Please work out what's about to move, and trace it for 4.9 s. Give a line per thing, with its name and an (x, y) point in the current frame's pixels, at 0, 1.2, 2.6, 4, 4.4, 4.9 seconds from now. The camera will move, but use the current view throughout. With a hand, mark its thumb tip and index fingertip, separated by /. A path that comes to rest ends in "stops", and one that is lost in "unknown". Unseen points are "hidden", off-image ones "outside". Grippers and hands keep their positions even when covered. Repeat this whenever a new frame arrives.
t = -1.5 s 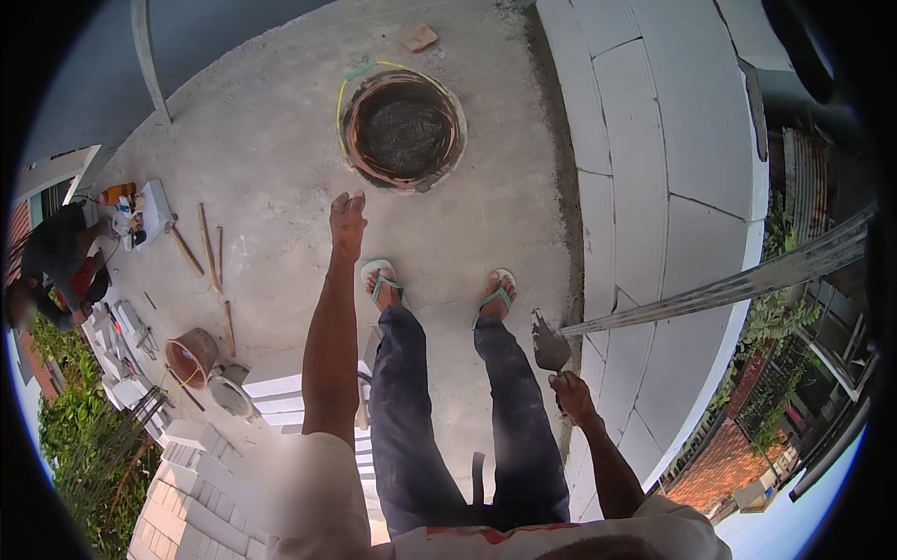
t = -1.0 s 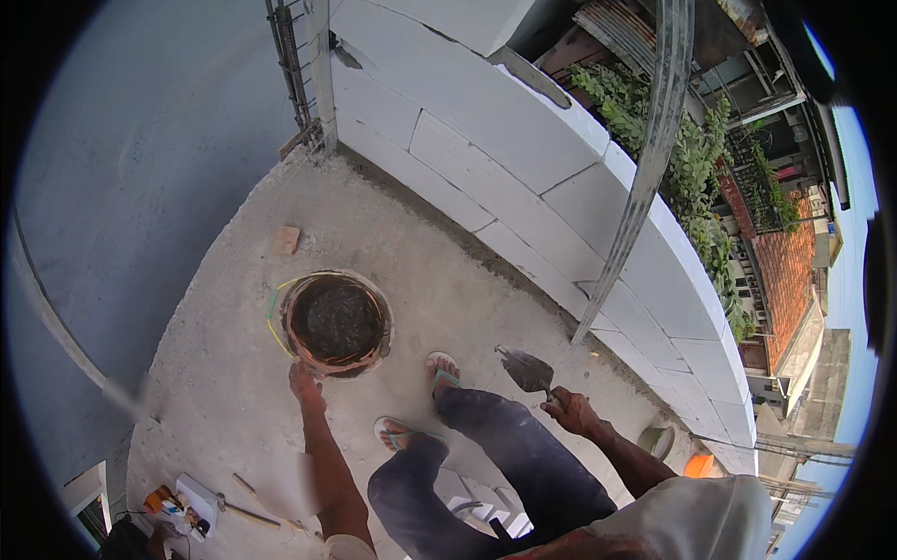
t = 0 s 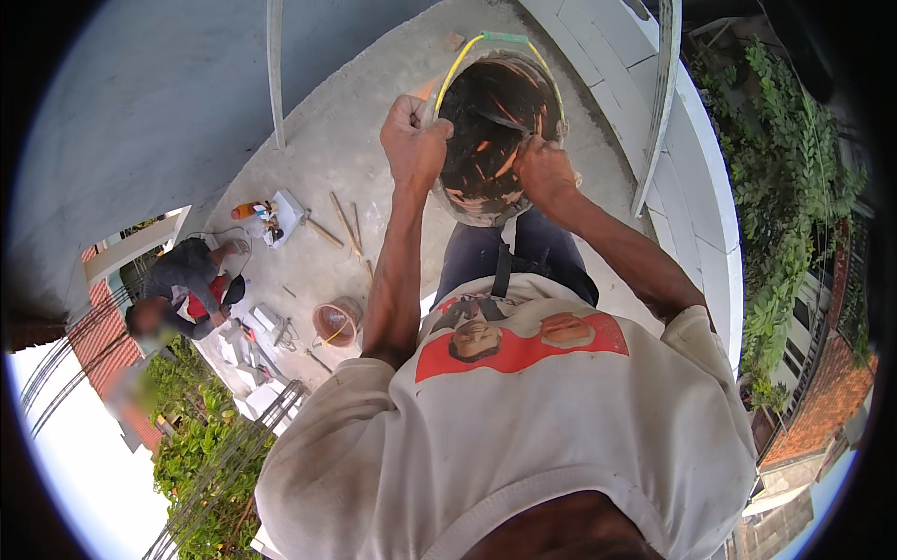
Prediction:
orange mortar bucket with yellow handle: (498, 136) (555, 125) (573, 138) (592, 110) (523, 163) (485, 201)
wooden-handled trowel: (502, 123) (703, 84) (692, 119) (619, 142) (711, 102) (693, 84)
left hand: (444, 125)/(428, 124) (516, 141)/(504, 141) (530, 154)/(520, 154) (552, 110)/(536, 116) (489, 175)/(477, 177) (459, 233)/(457, 236)
right hand: (536, 170)/(536, 157) (707, 127)/(706, 118) (698, 143)/(703, 146) (658, 181)/(655, 182) (704, 141)/(708, 128) (698, 110)/(701, 113)

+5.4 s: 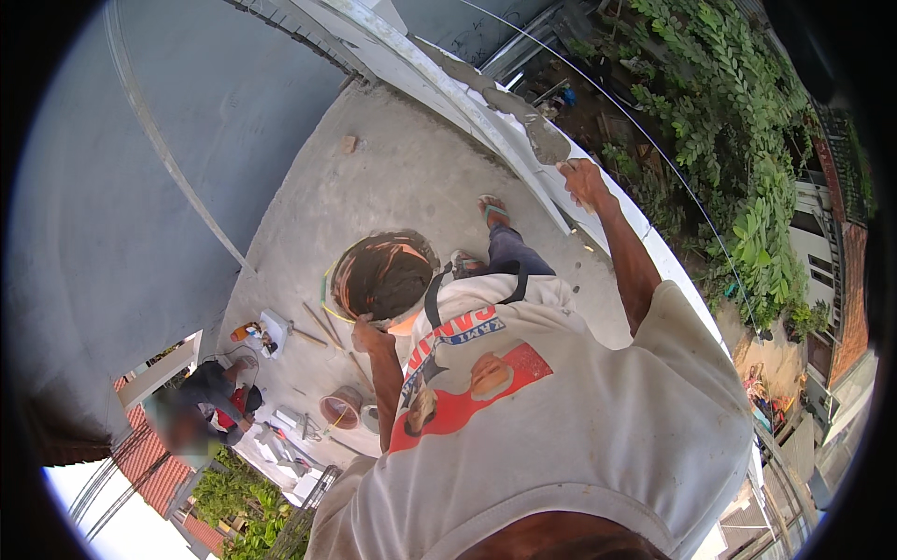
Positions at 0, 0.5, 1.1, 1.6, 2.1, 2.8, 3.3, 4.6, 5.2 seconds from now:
orange mortar bucket with yellow handle: (384, 280) (397, 234) (408, 195) (425, 201) (414, 225) (421, 219) (431, 215) (428, 194) (396, 252)
wooden-handled trowel: (548, 144) (509, 178) (420, 214) (433, 236) (575, 159) (551, 161) (573, 187) (419, 225) (595, 185)
left hand: (375, 322)/(369, 318) (362, 261)/(353, 266) (358, 218)/(343, 226) (379, 223)/(365, 227) (377, 246)/(366, 247) (377, 241)/(367, 240) (384, 232)/(371, 233) (385, 197)/(368, 203) (364, 265)/(355, 266)
right hand: (559, 164)/(564, 178) (535, 217)/(539, 204) (462, 230)/(459, 225) (472, 249)/(474, 253) (578, 199)/(582, 185) (553, 178)/(551, 193) (572, 210)/(565, 225) (452, 243)/(453, 247) (595, 225)/(602, 211)

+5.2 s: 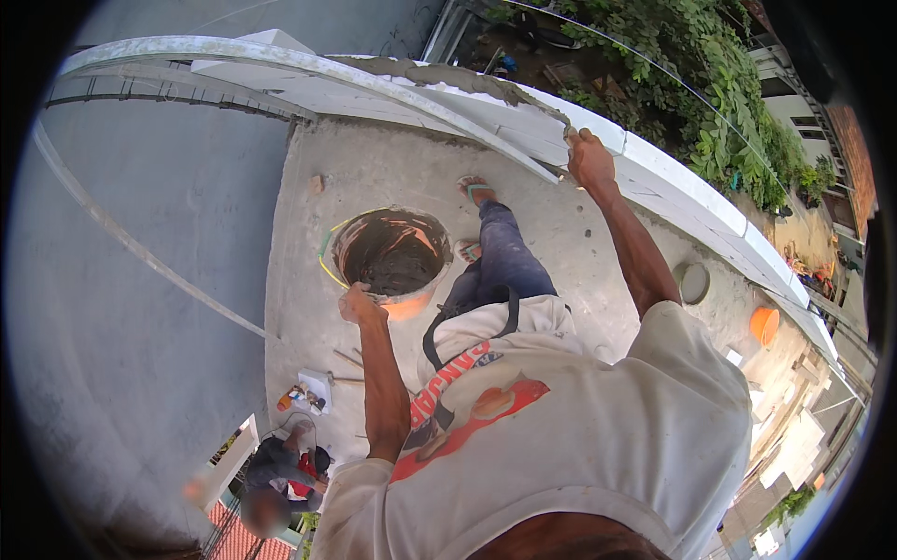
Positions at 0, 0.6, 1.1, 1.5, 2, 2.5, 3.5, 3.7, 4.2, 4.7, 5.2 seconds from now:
orange mortar bucket with yellow handle: (390, 260) (394, 256) (411, 220) (394, 205) (363, 198) (346, 214) (381, 322) (373, 315) (364, 286) (388, 239) (422, 238)
wooden-handled trowel: (552, 113) (549, 128) (504, 188) (432, 185) (395, 207) (391, 226) (323, 73) (316, 62) (318, 49) (386, 206) (437, 221)
left hand: (363, 285)/(355, 290) (370, 290)/(362, 295) (405, 250)/(397, 258) (399, 234)/(392, 241) (360, 236)/(350, 243) (355, 258)/(346, 266) (404, 369)/(393, 365) (397, 362)/(391, 357) (386, 340)/(380, 330) (405, 266)/(404, 271) (446, 264)/(445, 269)
right hand: (570, 152)/(571, 136) (550, 153)/(546, 161) (520, 212)/(527, 220) (456, 189)/(447, 182) (412, 210)/(405, 205) (415, 222)/(409, 216) (295, 115)/(304, 111) (283, 109)/(297, 98) (273, 108)/(299, 90) (381, 212)/(384, 200) (443, 223)/(444, 218)

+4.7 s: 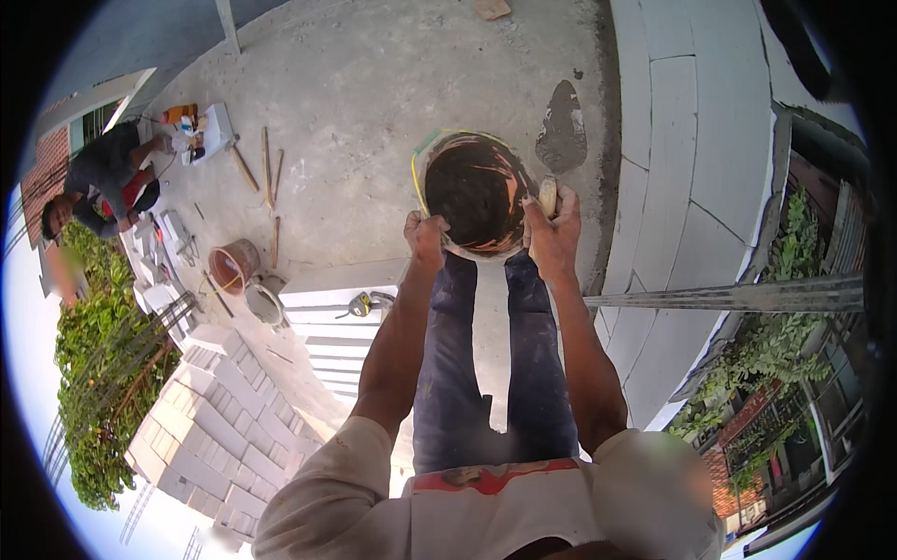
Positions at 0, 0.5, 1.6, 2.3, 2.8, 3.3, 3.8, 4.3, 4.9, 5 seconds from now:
wooden-handled trowel: (530, 179) (507, 208) (487, 235) stops
white lightweight concrete block: (343, 277) (343, 277) (330, 303) (304, 388) (413, 472) (466, 497) outside (717, 546) (794, 450) (799, 443)
claw hammer with wooden handle: (385, 317) (385, 317) (374, 334) stops
left hand: (441, 219)/(432, 218) (456, 236)/(447, 233) (394, 328)/(388, 315) (418, 345)/(449, 325) (505, 383)/(507, 357) (459, 392)/(485, 386) (615, 469)/(637, 453) (517, 331)/(517, 326) (404, 407)/(408, 410) (414, 416)/(414, 427)
right hand: (529, 198)/(544, 186) (513, 231)/(517, 223) (405, 290)/(371, 273) (363, 370)/(349, 337) (482, 540)/(485, 516) (471, 527)/(504, 514) (572, 544)/(621, 539) (703, 481)/(745, 462) (772, 388)/(809, 357) (774, 381)/(813, 351)

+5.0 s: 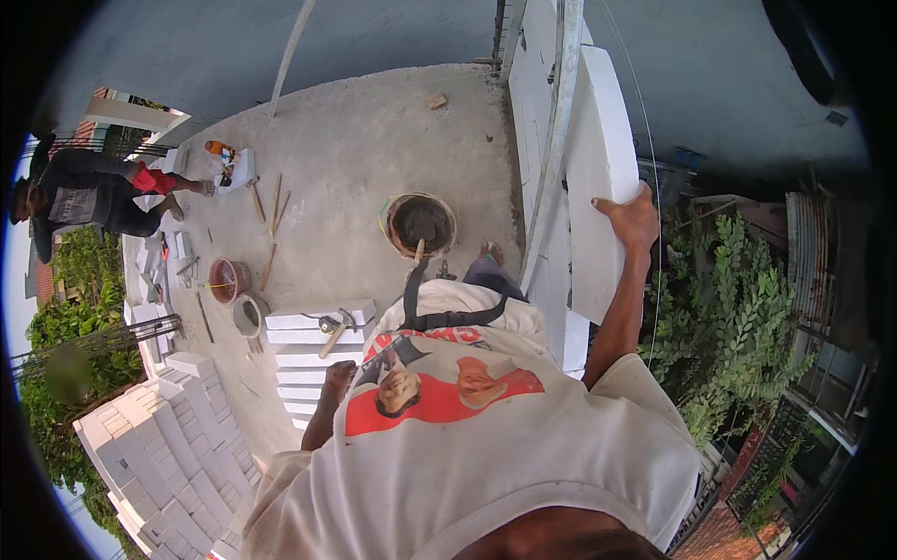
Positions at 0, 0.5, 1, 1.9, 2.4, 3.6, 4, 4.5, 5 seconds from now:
white lightweight concrete block: (603, 179) (593, 182) (598, 181) (600, 191) (598, 198) (595, 185) (597, 222) stops
left hand: (354, 367)/(352, 374) (364, 368)/(365, 366) (379, 357)/(381, 357) (378, 341)/(380, 343) (376, 338)/(376, 338) (385, 305)/(389, 305) (430, 332)/(402, 315) (418, 323)/(410, 322) (352, 337)/(345, 330)
right hand: (600, 205)/(639, 185) (589, 199)/(629, 183) (591, 199)/(633, 184) (590, 201)/(630, 183) (588, 199)/(631, 182) (588, 195)/(634, 178) (509, 255)/(513, 245) (477, 299)/(479, 289) (493, 327)/(495, 310)

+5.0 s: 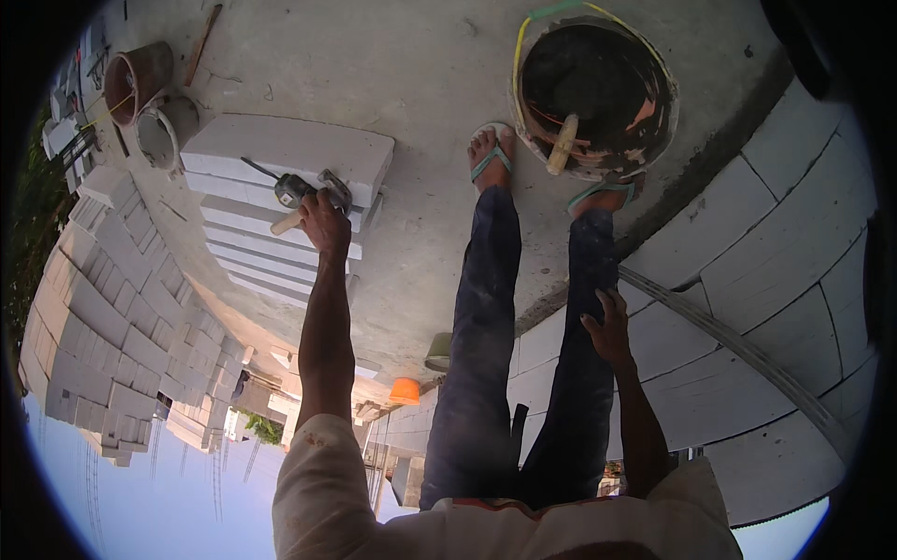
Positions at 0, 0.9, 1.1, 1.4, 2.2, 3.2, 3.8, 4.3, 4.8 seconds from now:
white lightweight concrete block: (771, 469) (771, 469) (771, 469) (793, 471) (813, 414) (812, 412) (814, 415) (810, 414) (804, 399)
claw hammer with wooden handle: (308, 209) (642, 544) (664, 540) (616, 509) (659, 504) (657, 508) (654, 523) outside outside
left hand: (336, 207)/(325, 192) (633, 554)/(658, 547) (655, 547)/(678, 534) (761, 498)/(768, 517) (798, 449)/(789, 460) (795, 454)/(784, 466) (793, 457)/(781, 470) (805, 457)/(813, 452) unknown
right hand: (584, 318)/(599, 291) (576, 520)/(627, 481) (627, 519)/(645, 498) (620, 494)/(621, 482) (665, 487)/(665, 480) (661, 492)/(663, 480) (659, 510)/(669, 485) outside (735, 540)/(756, 536)

